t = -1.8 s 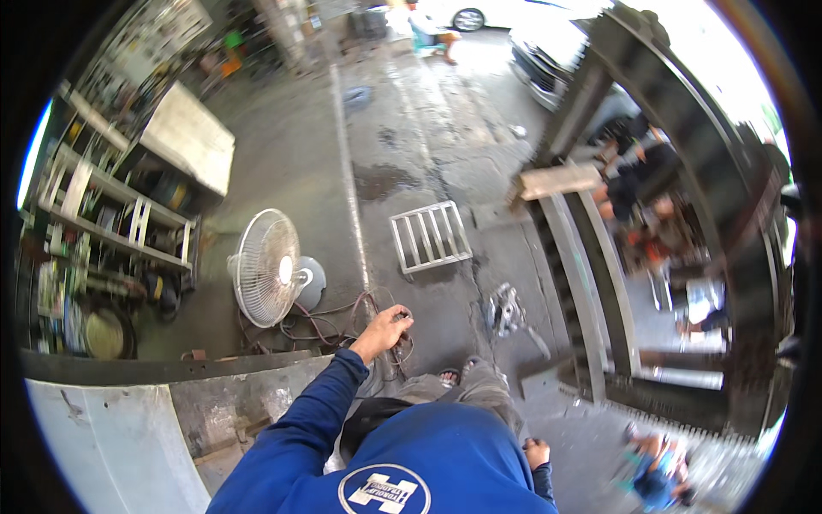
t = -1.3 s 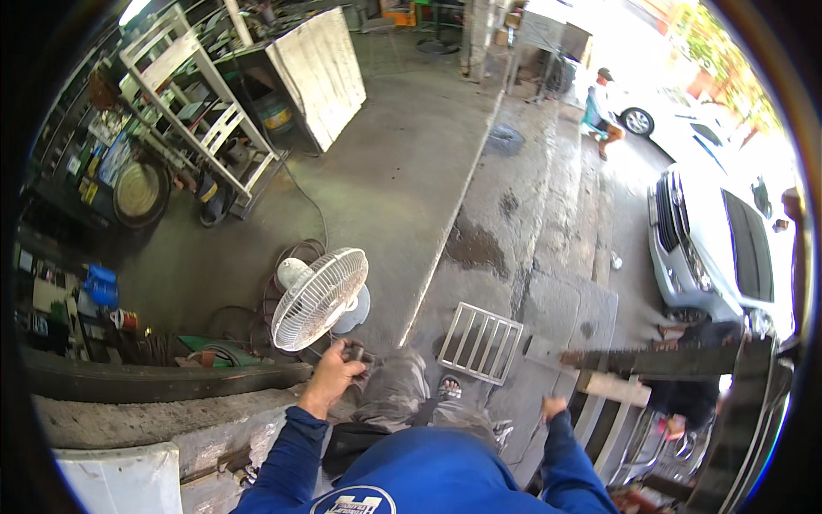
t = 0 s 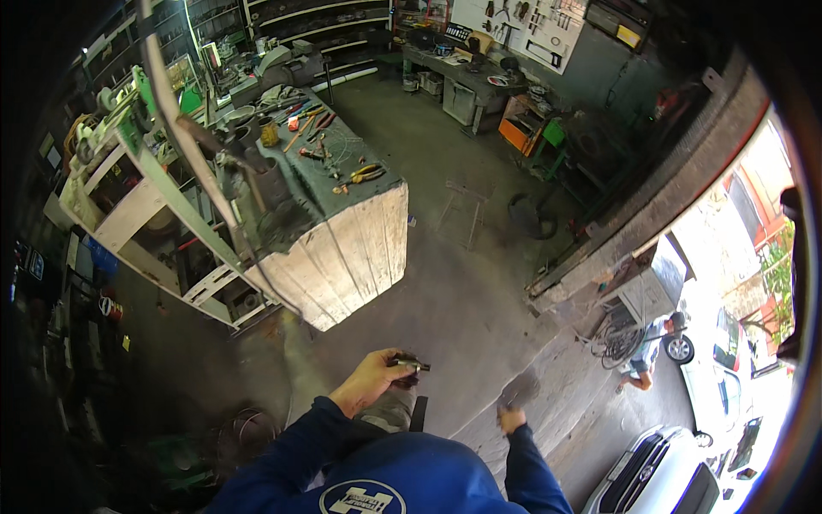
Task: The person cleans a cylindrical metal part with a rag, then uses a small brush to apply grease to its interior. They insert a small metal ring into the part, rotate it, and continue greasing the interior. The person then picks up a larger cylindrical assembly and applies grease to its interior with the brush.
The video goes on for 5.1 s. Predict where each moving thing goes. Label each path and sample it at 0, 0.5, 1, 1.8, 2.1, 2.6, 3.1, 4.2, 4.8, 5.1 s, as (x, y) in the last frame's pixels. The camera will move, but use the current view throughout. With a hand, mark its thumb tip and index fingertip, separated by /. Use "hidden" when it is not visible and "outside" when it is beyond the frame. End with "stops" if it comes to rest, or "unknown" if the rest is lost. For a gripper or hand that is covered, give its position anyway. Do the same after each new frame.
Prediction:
small steel plunger: (410, 365) (461, 186) (428, 129) (382, 74) (384, 62) (347, 51) (307, 49) (272, 41) (280, 43) (285, 43)
dark gray and red rag: hidden hidden hidden hidden (253, 56) (253, 56) (253, 56) (277, 43) (288, 46) (292, 53)
left hand: (410, 367)/(414, 361) (463, 192)/(464, 193) (427, 133)/(425, 139) (383, 74)/(382, 77) (353, 53)/(347, 54) (302, 48)/(295, 51) (261, 58)/(258, 58) (275, 43)/(270, 46) (280, 46)/(279, 50) (284, 51)/(284, 56)
right hand: (496, 421)/(497, 416) (532, 331)/(531, 329) (488, 189)/(489, 189) (390, 82)/(391, 85) (388, 66)/(389, 69) (351, 53)/(354, 56) (311, 50)/(314, 52) (273, 45)/(274, 47) (281, 45)/(280, 45) (285, 47)/(283, 48)

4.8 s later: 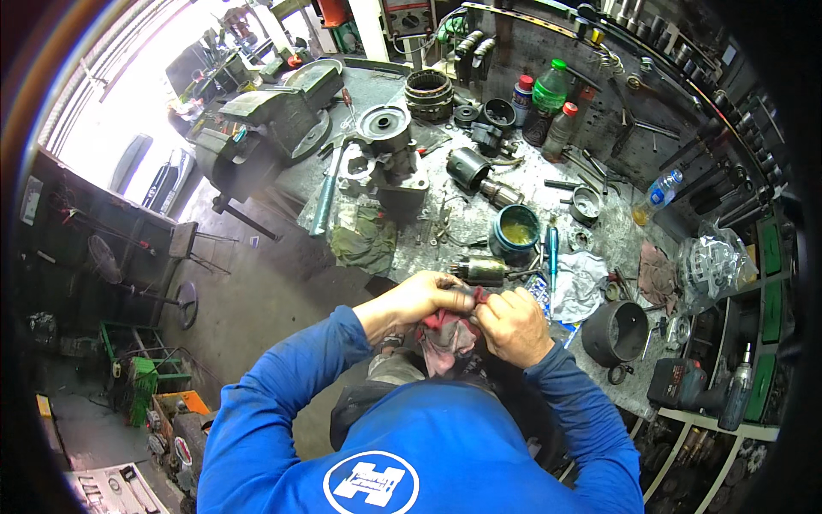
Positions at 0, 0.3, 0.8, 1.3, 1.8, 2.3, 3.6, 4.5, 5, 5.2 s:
small steel plunger: (462, 297) (428, 292) (446, 312) (561, 291) (553, 307) (570, 269) stops
dark gray and red rag: (448, 334) (374, 279) (377, 235) (364, 238) stops
cylindrical metal solenoid body: (483, 270) (483, 270) (483, 270) (483, 270) (488, 268) (486, 271) (394, 317) (416, 301) (414, 342) (419, 343)
pale gray-white rag: (579, 284) (579, 284) (579, 284) (579, 284) (579, 284) (579, 284) (387, 302) (414, 318) (386, 358) (387, 330)
left hand: (469, 308)/(471, 302) (387, 253)/(390, 250) (359, 242)/(362, 207) (474, 226)/(486, 201) (468, 286)/(471, 250) (469, 291)/(476, 260) (388, 282)/(398, 293) (412, 320)/(434, 300) (417, 308)/(432, 324) (394, 296)/(416, 304)
right hand: (478, 322)/(483, 317) (433, 303)/(438, 295) (446, 315)/(451, 323) (564, 297)/(565, 306) (568, 306)/(565, 316) (567, 282)/(575, 282) (419, 297)/(399, 299) (416, 333)/(447, 311) (420, 366)/(426, 313) (415, 364)/(435, 324)

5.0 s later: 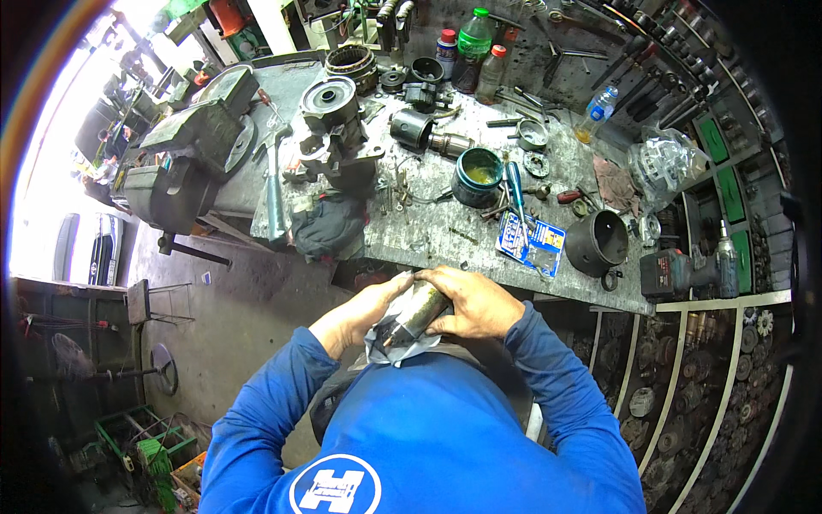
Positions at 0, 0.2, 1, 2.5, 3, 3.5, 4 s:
cylindrical metal solenoid body: (419, 310) (425, 308) (423, 271) (406, 267) (415, 248) (361, 275) (367, 280)
pale gray-white rag: (392, 338) (386, 308) (396, 251) (411, 277) (419, 290) (364, 252) (372, 251)
left hand: (407, 275)/(426, 288) (384, 270)/(407, 271) (403, 255)/(424, 229) (382, 225)/(397, 227) (383, 259)/(375, 229) (342, 230)/(368, 224) (352, 243)/(383, 241)
right hand: (434, 331)/(421, 277) (428, 331)/(433, 284) (412, 304)/(409, 294) (418, 252)/(409, 224) (438, 233)/(410, 227) (369, 290)/(354, 265) (374, 297)/(351, 270)

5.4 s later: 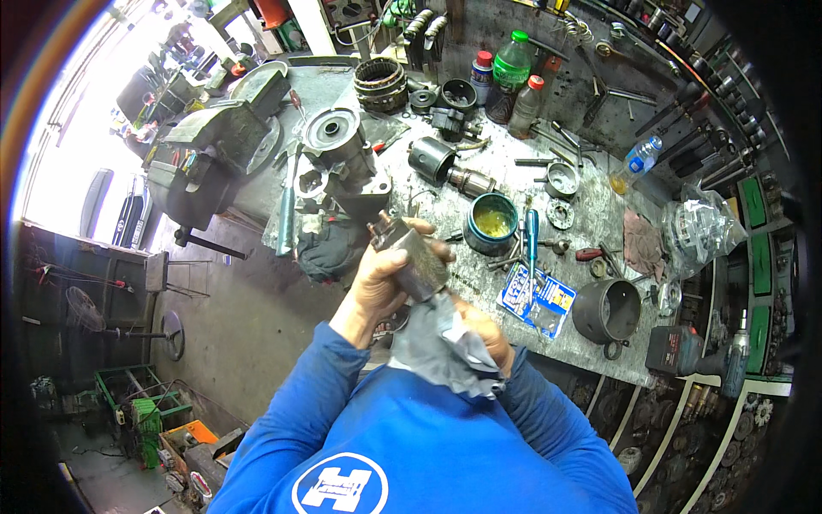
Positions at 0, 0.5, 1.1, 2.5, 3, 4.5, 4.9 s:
cylindrical metal solenoid body: (411, 260) (409, 235) (384, 239) (345, 326) (340, 346) (317, 293) (326, 286)
pale gray-white rag: (443, 347) (420, 341) (447, 323) (481, 350) (446, 346) (547, 279) (547, 279)
left hand: (398, 253)/(426, 231) (394, 240)/(442, 213) (364, 199)/(399, 218) (323, 308)/(345, 312) (321, 330)/(340, 332) (300, 269)/(328, 280) (309, 261)/(336, 275)
right hand: (442, 325)/(415, 291) (423, 316)/(403, 280) (460, 309)/(444, 255) (488, 333)/(492, 310) (455, 341)/(448, 309) (406, 236)/(415, 222) (562, 281)/(570, 273)

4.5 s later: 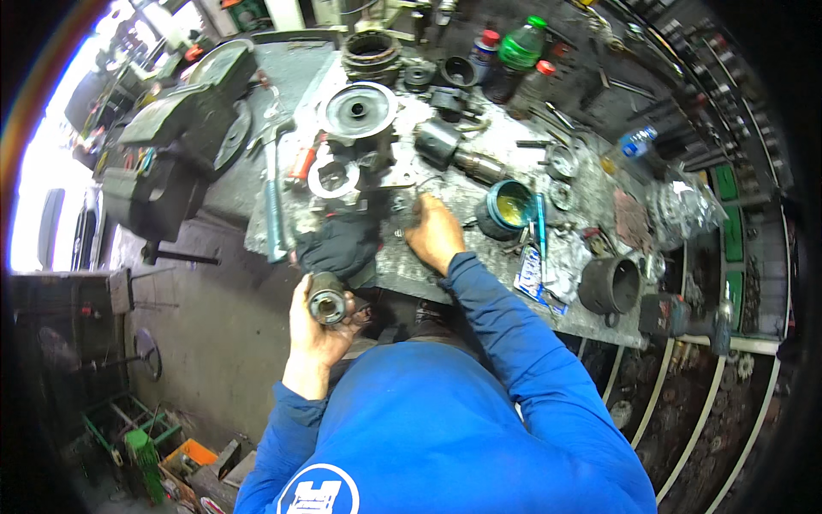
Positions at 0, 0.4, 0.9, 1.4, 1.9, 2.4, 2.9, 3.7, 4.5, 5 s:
cylindrical metal solenoid body: (326, 301) (335, 291) (357, 295) (362, 288) (350, 276) (391, 286) (397, 297) (399, 297) (382, 290) (378, 287)
pale gray-white rag: (561, 267) (561, 267) (561, 267) (552, 253) (552, 257) (551, 289) stops
small metal ring: hidden (574, 259) (546, 259) (519, 267) (476, 279) (408, 297) (405, 300) hidden hidden hidden
left hand: (303, 275)/(337, 284) (312, 265)/(344, 277) (335, 268)/(367, 278) (340, 262)/(371, 273) (325, 250)/(353, 262) (369, 259)/(395, 272) (379, 270)/(402, 284) (384, 273)/(414, 281) (369, 262)/(392, 278) (357, 263)/(381, 276)
right hand: (411, 225)/(419, 209) (567, 260)/(573, 252) (546, 260)/(550, 261) (536, 263)/(552, 266) (559, 259)/(568, 261) (421, 304)/(420, 289) (417, 310)/(413, 298) (409, 317)/(402, 287) (567, 256)/(580, 246) (562, 242)/(564, 251)

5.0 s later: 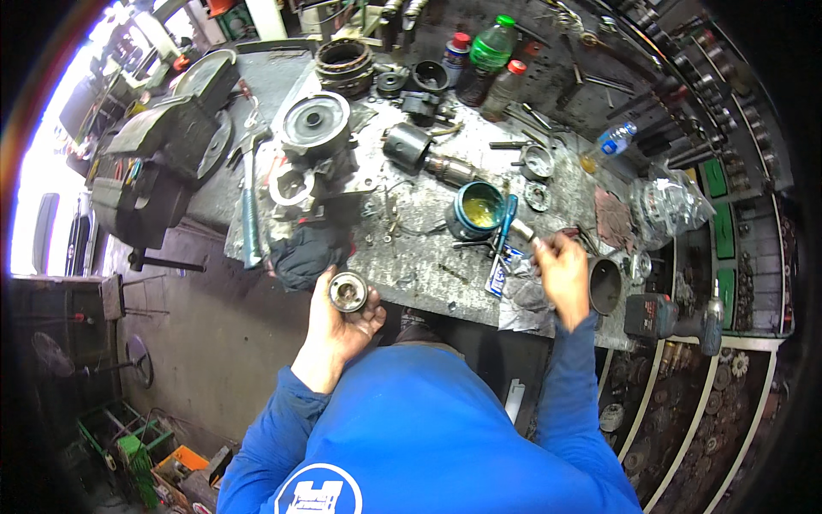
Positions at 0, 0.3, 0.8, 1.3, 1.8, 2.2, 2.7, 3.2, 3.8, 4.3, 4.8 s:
small steel plunger: (524, 231) (426, 268) (452, 283) (450, 279) (450, 279) (454, 278) (457, 278) (454, 281) (457, 279) (459, 281) (465, 280)
cylindrical metal solenoid body: (348, 292) (352, 284) (349, 288) (343, 293) (333, 295) (335, 292) (328, 301) stops
left hand: (328, 268)/(350, 281) (331, 262)/(361, 271) (328, 265)/(359, 273) (322, 271)/(349, 280) (312, 273)/(341, 282) (315, 269)/(340, 278) (310, 278)/(335, 290) stops
right hand: (535, 243)/(538, 253) (443, 274)/(448, 273) (451, 280)/(463, 281) (508, 223)/(486, 207) (513, 226)/(487, 202) (465, 293)/(450, 269) (461, 290)/(455, 268) (457, 290)/(451, 275) (458, 291)/(457, 276) (455, 291)/(459, 277) (470, 292)/(465, 273)

